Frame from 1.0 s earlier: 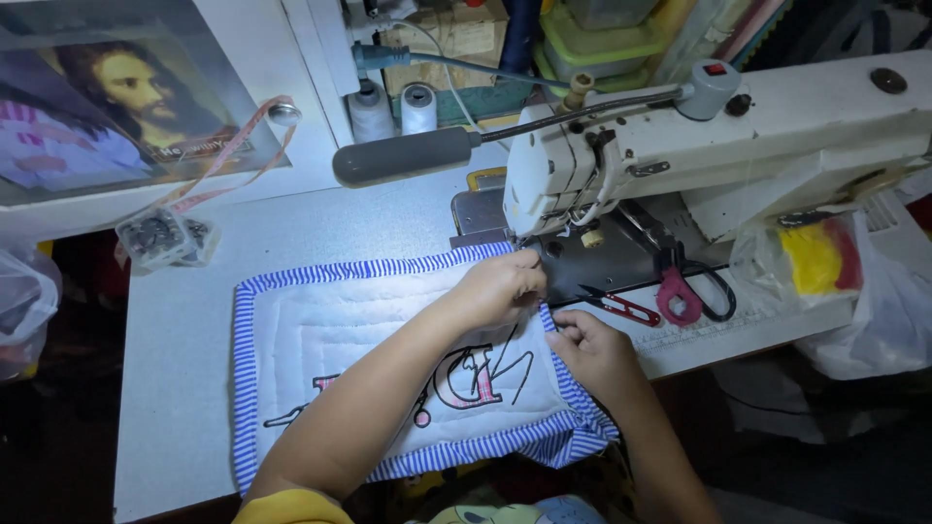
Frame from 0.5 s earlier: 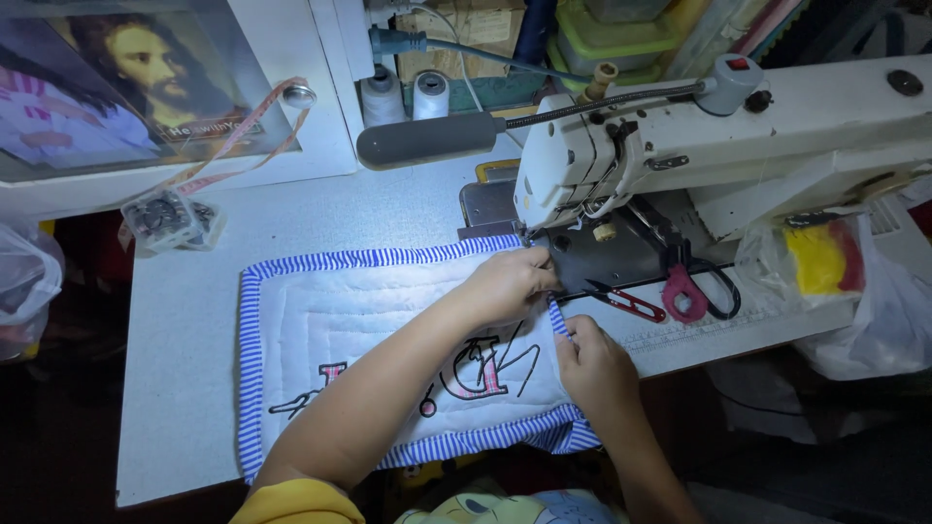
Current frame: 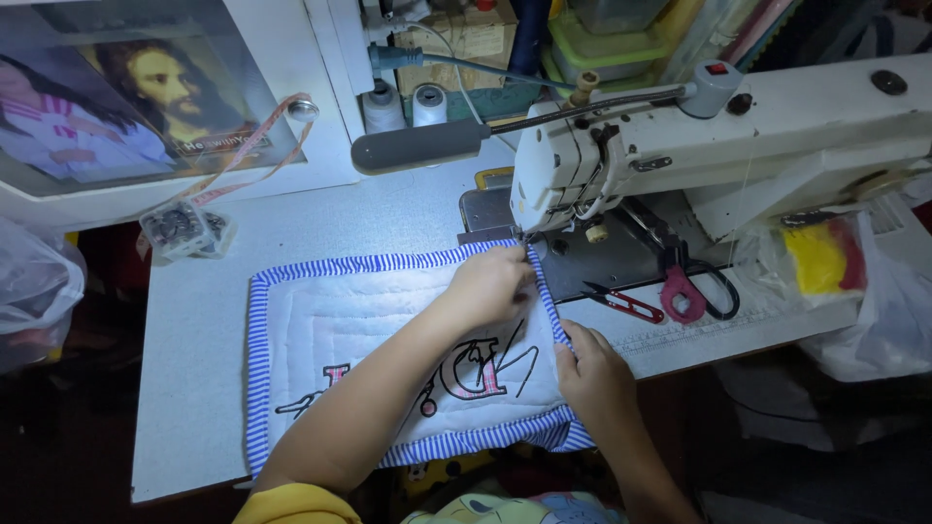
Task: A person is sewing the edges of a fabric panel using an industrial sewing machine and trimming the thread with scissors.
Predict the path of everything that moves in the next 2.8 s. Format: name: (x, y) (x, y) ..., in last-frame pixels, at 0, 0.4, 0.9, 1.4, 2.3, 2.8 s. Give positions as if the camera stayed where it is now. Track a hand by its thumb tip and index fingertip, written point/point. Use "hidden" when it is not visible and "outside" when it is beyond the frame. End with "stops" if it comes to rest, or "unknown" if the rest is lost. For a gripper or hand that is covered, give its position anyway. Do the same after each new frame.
left hand: (523, 298)/(528, 288) (549, 361)/(546, 316) (540, 347)/(527, 289) (544, 344)/(542, 318) (549, 371)/(560, 351) (557, 394)/(564, 356)
right hand: (561, 349)/(564, 322) (553, 357)/(558, 322) (558, 358)/(550, 328) (559, 365)/(549, 331) (556, 402)/(550, 371) (595, 412)/(576, 385)

